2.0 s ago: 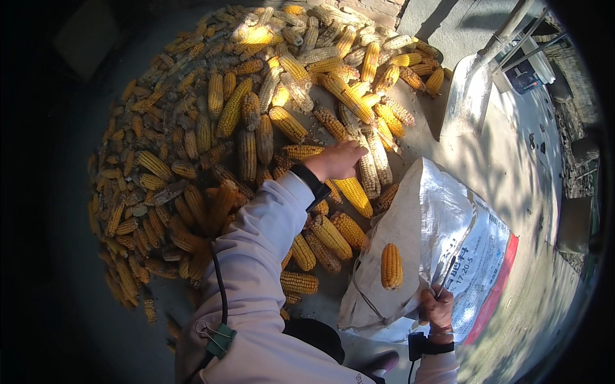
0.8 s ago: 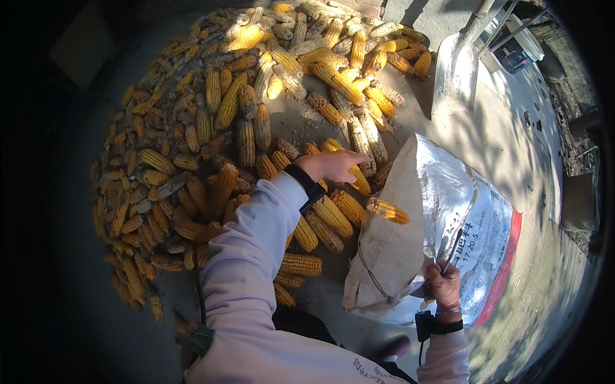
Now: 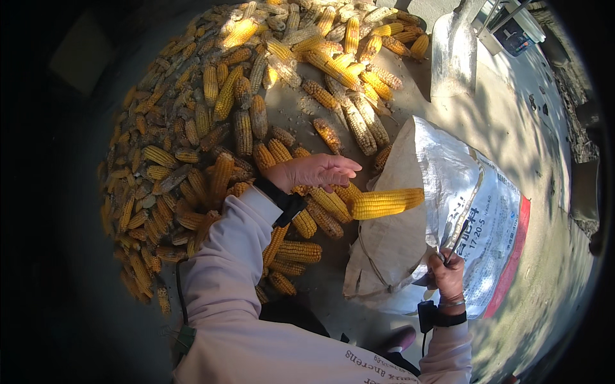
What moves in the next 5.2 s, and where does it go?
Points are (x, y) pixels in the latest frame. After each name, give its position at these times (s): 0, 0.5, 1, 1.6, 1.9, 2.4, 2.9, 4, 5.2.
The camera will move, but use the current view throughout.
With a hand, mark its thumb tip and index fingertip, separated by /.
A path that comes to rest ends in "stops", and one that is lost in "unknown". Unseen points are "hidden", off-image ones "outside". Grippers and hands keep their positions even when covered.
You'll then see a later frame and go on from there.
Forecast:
white woven sack: (437, 221) (437, 222) (439, 223) (440, 225) (437, 229) (437, 236) (433, 234) (438, 235) (436, 241)
screwdriver: (455, 244) (457, 251) (454, 250) (454, 251) (456, 250) (456, 249) (457, 253) (453, 251) (442, 249)
orange corn cob: (349, 193) (355, 199) (394, 214) hidden hidden hidden hidden hidden hidden
orange corn cob with dark patches: (328, 135) (328, 135) (328, 135) (339, 142) (417, 259) (413, 269) (413, 269) hidden hidden
yellow corn cob: (330, 204) (330, 204) (330, 204) (330, 204) (340, 201) (411, 227) hidden hidden hidden
orange corn cob: (303, 156) (303, 156) (303, 156) (303, 156) (303, 156) (303, 156) (357, 186) hidden hidden
long orange corn cob: (281, 154) (281, 154) (281, 154) (281, 154) (281, 154) (281, 154) (281, 154) (419, 223) hidden
left hand: (334, 173)/(342, 164) (341, 202)/(345, 185) (365, 189)/(366, 188) (326, 129)/(329, 112) (328, 197)/(338, 187) (355, 190)/(358, 173) (367, 181)/(357, 170) (340, 172)/(352, 160) (278, 200)/(285, 179)
right hand: (431, 258)/(433, 264) (434, 262)/(435, 267) (432, 263)/(433, 269) (429, 264)/(430, 269) (432, 264)/(433, 269) (432, 264)/(434, 270) (432, 267)/(433, 272) (428, 266)/(430, 272) (417, 269)/(420, 276)

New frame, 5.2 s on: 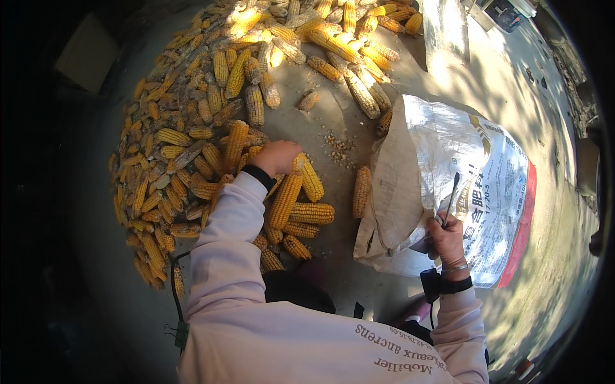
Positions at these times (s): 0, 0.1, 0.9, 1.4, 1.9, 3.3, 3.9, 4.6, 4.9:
screwdriver: (451, 200) (444, 203) (457, 205) (456, 203) (458, 205) (469, 204) (467, 205) (474, 213) (480, 207)
long orange corn cob: (285, 200) (285, 200) (286, 203) (287, 206) (311, 163) (406, 204) stops
orange corn cob: (235, 145) (235, 145) (235, 145) (235, 145) (235, 145) (215, 152) (233, 129) hidden hidden
yellow corn cob: hidden hidden (244, 173) (244, 173) (244, 173) (244, 173) (244, 173) (244, 173) (256, 169)
left hand: (289, 166)/(295, 147) (294, 153)/(292, 133) (327, 173)/(332, 156) (301, 186)/(293, 171) (322, 146)/(319, 131) (230, 144)/(219, 135) (241, 131)/(241, 130) (250, 139)/(243, 130) (286, 176)/(276, 153)
right hand: (428, 221)/(431, 228) (425, 222)/(427, 229) (433, 223)/(435, 232) (431, 221)/(433, 228) (435, 223)/(437, 229) (446, 228)/(450, 234) (443, 228)/(447, 235) (448, 234)/(452, 243) (451, 229)/(454, 238)

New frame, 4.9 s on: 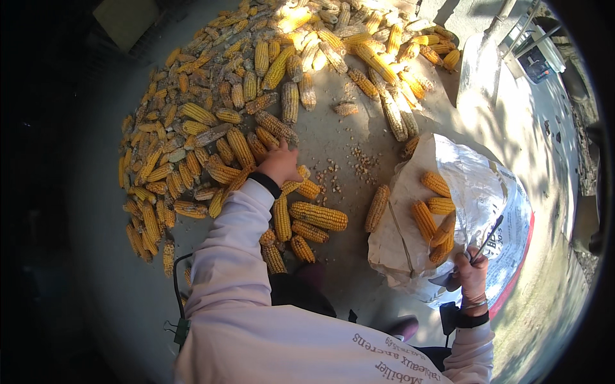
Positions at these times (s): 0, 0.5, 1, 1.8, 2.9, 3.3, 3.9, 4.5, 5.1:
yellow corn cob: (284, 163) (326, 163) hidden hidden hidden hidden hidden hidden hidden
small orange corn cob: (310, 231) (310, 231) (310, 231) (310, 231) (317, 233) (404, 229) hidden hidden hidden
slim yellow corn cob: (282, 218) (282, 218) (282, 218) (282, 218) (282, 218) (282, 218) (300, 213) (318, 208) hidden
left hand: (309, 178)/(303, 153) (335, 156)/(318, 141) (258, 172)/(249, 154) (301, 177)/(300, 166) (320, 237)/(324, 223) (343, 243)/(351, 235) (329, 222)/(332, 216) (309, 217)/(302, 202) (262, 151)/(240, 145)

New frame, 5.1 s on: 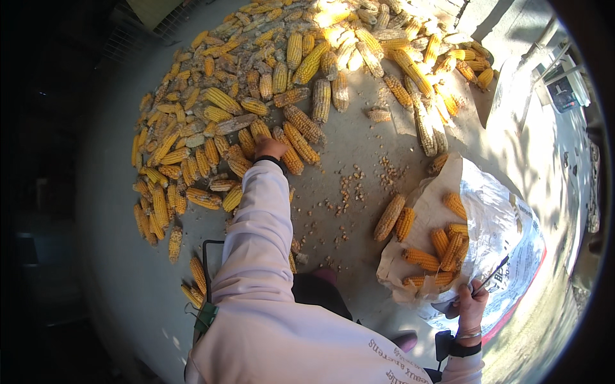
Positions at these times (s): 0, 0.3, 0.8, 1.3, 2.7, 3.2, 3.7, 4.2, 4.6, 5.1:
white woven sack: (466, 242) (465, 240) (469, 245) (474, 248) (477, 250) (480, 263) (506, 278) (546, 333) (499, 253) (480, 236)
screwdriver: (490, 276) (491, 278) (493, 279) (498, 291) (501, 297) (511, 334) (547, 339) hidden (583, 255) (545, 245)
pair of orange corn cobs: (294, 147) (300, 143) (337, 173) (458, 260) hidden hidden hidden hidden hidden hidden
long orange corn cob: hidden hidden (368, 172) (433, 213) (438, 218) (438, 218) hidden hidden hidden hidden
left hand: (286, 147)/(262, 138) (301, 152)/(270, 129) (342, 185)/(325, 154) (412, 229)/(418, 218) (399, 215)/(402, 199) (408, 213)/(401, 211) (473, 251)/(468, 252) (570, 240)/(563, 247) (454, 185)/(446, 179) (484, 279)/(503, 241)
right hand: (462, 285)/(464, 294) (463, 287)/(464, 296) (465, 289)/(465, 298) (468, 295)/(469, 303) (469, 303)/(471, 311) (477, 329)/(478, 330) (528, 338)/(525, 340) unknown

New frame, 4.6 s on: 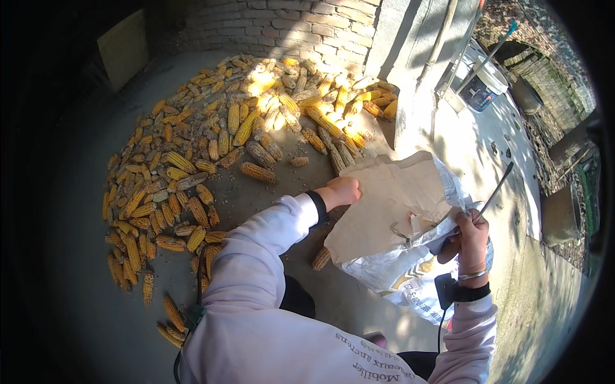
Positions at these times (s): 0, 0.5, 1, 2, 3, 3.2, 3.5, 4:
white woven sack: (408, 230) (384, 222) (380, 231) (379, 230) (391, 222) (394, 224) (383, 226) (381, 227)
screwdriver: (491, 195) (445, 206) (430, 221) (431, 198) (434, 179) (438, 182) (433, 189) (431, 195)
yellow corn cob: hidden hidden (212, 236) (242, 238) hidden hidden hidden hidden
slim yellow corn cob: hidden (168, 334) (168, 334) (168, 334) (172, 338) (171, 319) (199, 241) (202, 236)
orange corn cob: hidden (173, 313) (173, 313) (173, 313) (173, 313) (179, 310) (209, 259) (233, 250)
pale mottled corn cob: hidden (197, 316) (197, 316) (197, 316) (197, 316) (197, 316) (197, 316) (211, 301)
left hand: (359, 196)/(353, 193) (399, 251)/(409, 220) (385, 236)/(398, 221) (238, 249)/(234, 241) (179, 337)/(179, 344) (180, 319)/(176, 323) (191, 250)/(188, 245) (229, 301)/(217, 304)
right hand: (462, 216)/(460, 223) (420, 228)/(419, 237) (413, 235)/(411, 238) (414, 213)/(412, 221) (422, 193)/(417, 202) (425, 195)/(420, 202) (418, 199)/(413, 208) (415, 209)/(411, 215)

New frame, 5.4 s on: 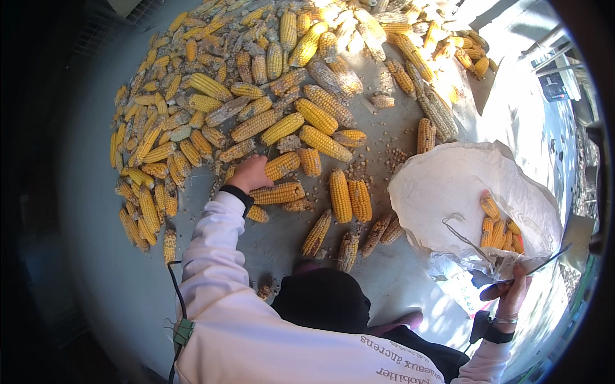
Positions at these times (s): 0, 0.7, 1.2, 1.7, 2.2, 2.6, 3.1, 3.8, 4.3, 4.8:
screwdriver: (541, 264) (529, 300) (532, 299) (531, 297) (531, 294) (529, 293) (527, 294) (526, 297) (529, 300) (527, 304)
orange corn cob: (280, 167) (470, 223) (484, 236) hidden hidden hidden hidden hidden hidden hidden
yellow corn cob: (316, 116) (315, 116) (309, 116) (461, 234) hidden hidden hidden hidden hidden hidden
small yellow corn cob: (350, 138) (350, 138) (350, 138) (350, 133) (471, 229) hidden hidden hidden hidden hidden
bright yellow corn cob: (283, 128) (283, 128) (283, 128) (283, 128) (283, 128) (283, 128) (289, 138) hidden hidden hidden
stubby orange corn cob: (310, 161) (310, 161) (310, 161) (310, 161) (310, 161) (310, 161) (310, 161) (408, 189) hidden hidden
pair of orange corn cobs: (350, 198) (350, 198) (350, 198) (350, 198) (350, 198) (350, 198) (350, 198) (350, 198) (369, 195) (355, 170)
left hand: (269, 183)/(264, 165) (320, 128)/(326, 116) (320, 122)/(320, 110) (357, 139)/(356, 132) (338, 122)/(337, 121) (341, 152)/(337, 135) (299, 141)/(298, 129) (360, 192)/(375, 174) (349, 210)/(377, 190) (360, 183)/(356, 159)
right hand: (520, 264)/(512, 266) (507, 293)/(510, 283) (507, 293)/(511, 281) (507, 289)/(509, 278) (507, 287)/(506, 277) (506, 286)/(503, 280) (502, 288)/(501, 280) (502, 292)/(497, 283) (503, 295)/(502, 284) (503, 297)/(500, 287)

